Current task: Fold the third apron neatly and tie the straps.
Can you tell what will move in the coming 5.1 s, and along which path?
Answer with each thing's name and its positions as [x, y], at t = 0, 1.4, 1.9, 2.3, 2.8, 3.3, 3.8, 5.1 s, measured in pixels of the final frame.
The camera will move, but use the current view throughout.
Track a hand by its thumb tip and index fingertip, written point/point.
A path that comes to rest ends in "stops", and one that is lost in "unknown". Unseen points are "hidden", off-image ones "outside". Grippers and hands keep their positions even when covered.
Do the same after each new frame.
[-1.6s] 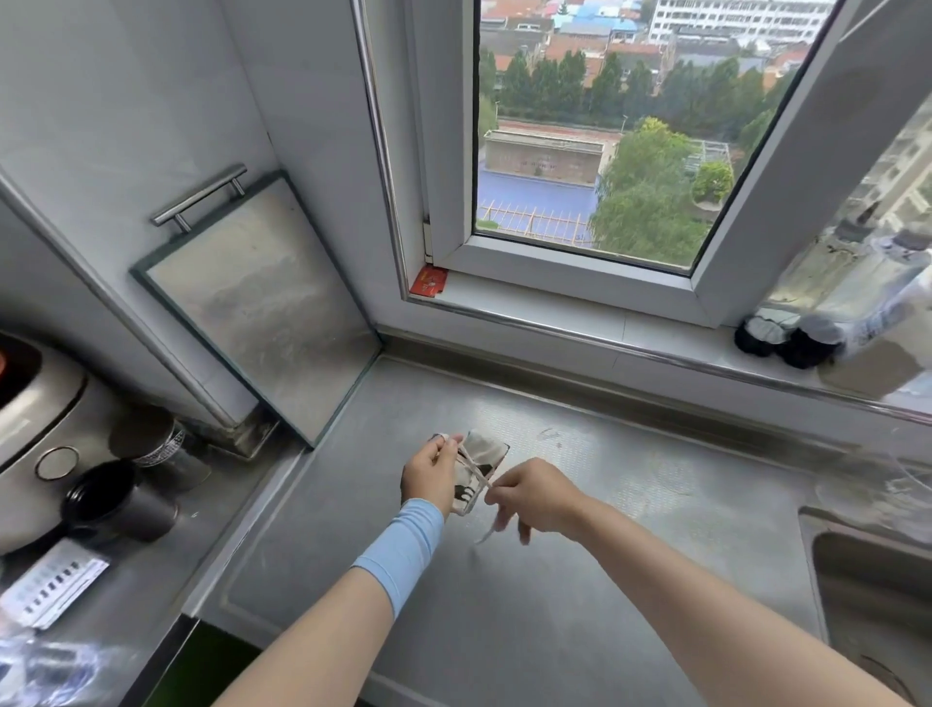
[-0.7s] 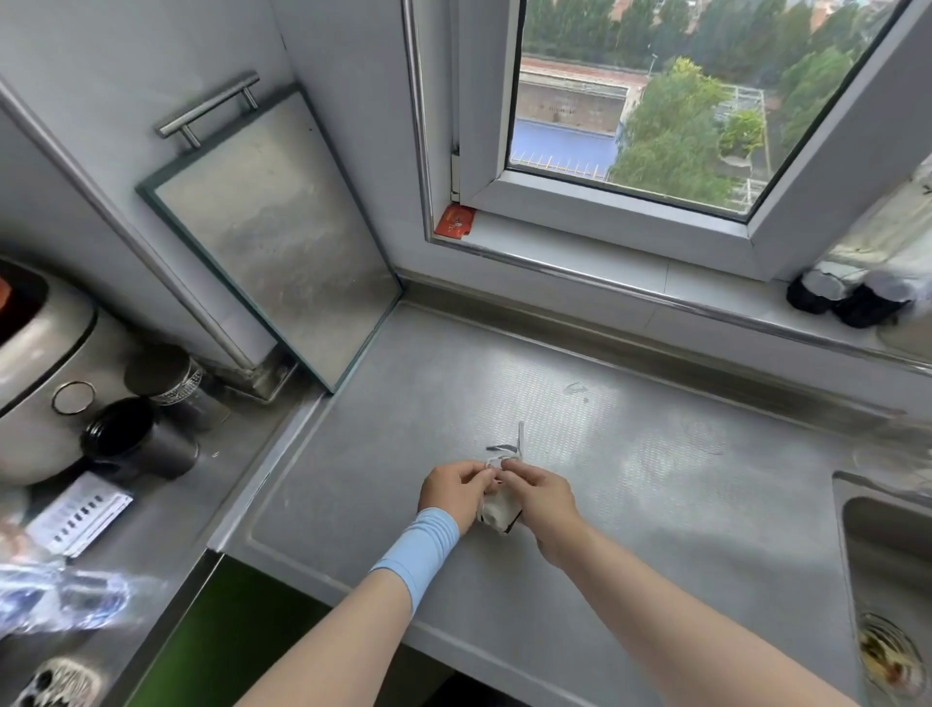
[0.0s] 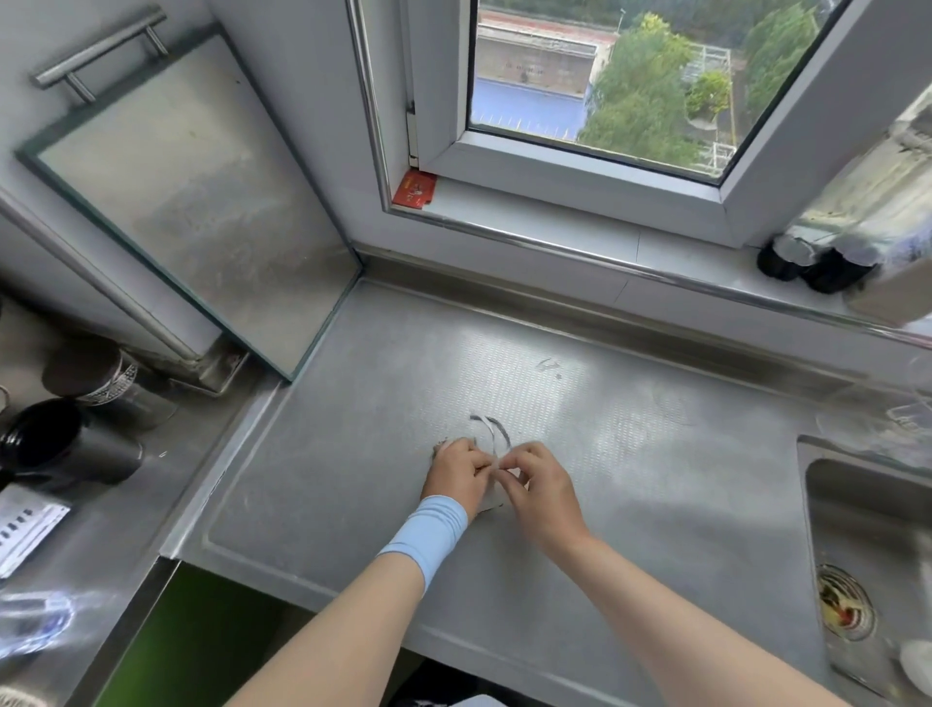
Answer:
folded beige apron with straps: [488, 478] [486, 475] [475, 464] [470, 460] [452, 448] [449, 443] [448, 434] [461, 441]
left hand: [487, 468]/[489, 479] [492, 475]/[490, 451] [455, 454]/[455, 466] [453, 439]/[451, 465] [443, 442]/[428, 464] [436, 442]/[431, 457] [428, 433]/[431, 444] [463, 411]/[468, 418]
right hand: [495, 474]/[497, 475] [487, 459]/[488, 469] [482, 446]/[483, 457] [480, 439]/[484, 451] [477, 440]/[477, 448] [477, 444]/[479, 444] [479, 436]/[453, 430] [458, 422]/[462, 423]

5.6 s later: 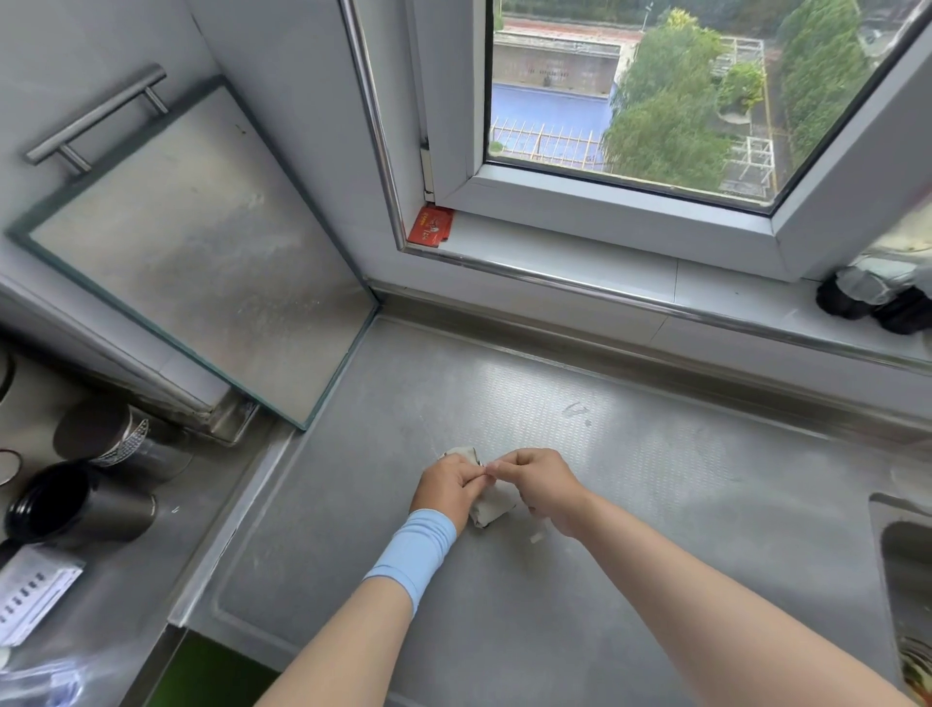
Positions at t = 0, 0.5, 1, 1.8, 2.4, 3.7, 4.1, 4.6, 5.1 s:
folded beige apron with straps: [482, 490] [488, 501] [490, 499] [482, 495] [479, 489] [480, 493] [476, 514] [465, 532] [358, 394]
left hand: [491, 477]/[496, 483] [496, 493]/[492, 497] [487, 485]/[486, 495] [484, 492]/[488, 499] [457, 492]/[465, 504] [442, 492]/[452, 471] [457, 543]/[465, 507] [444, 541]/[460, 498] [358, 432]/[350, 360]
right hand: [491, 466]/[494, 479] [511, 456]/[491, 464] [503, 503]/[499, 498] [488, 491]/[492, 492] [504, 488]/[519, 499] [501, 480]/[449, 453] [493, 518]/[491, 481] [477, 542]/[482, 510] [341, 370]/[334, 350]

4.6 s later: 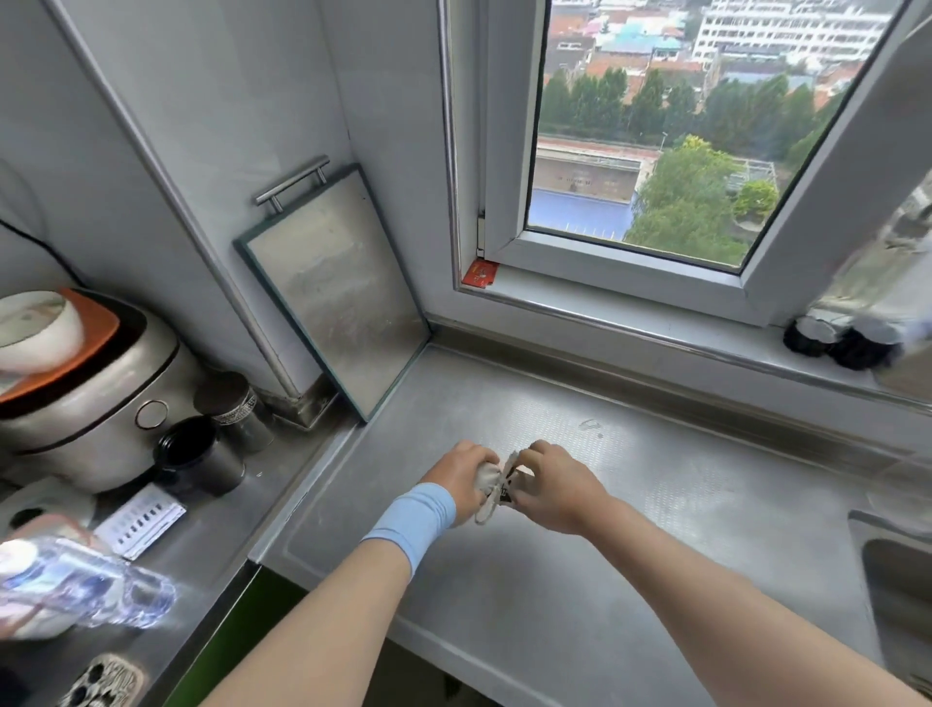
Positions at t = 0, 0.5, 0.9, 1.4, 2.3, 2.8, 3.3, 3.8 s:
folded beige apron with straps: [499, 484] [453, 332] [360, 80] outside outside outside outside outside
left hand: [482, 488]/[496, 460] [450, 356]/[449, 315] [354, 103]/[359, 63] outside outside outside outside outside
right hand: [509, 488]/[512, 472] [450, 311]/[444, 303] [363, 44]/[365, 61] outside outside outside outside outside

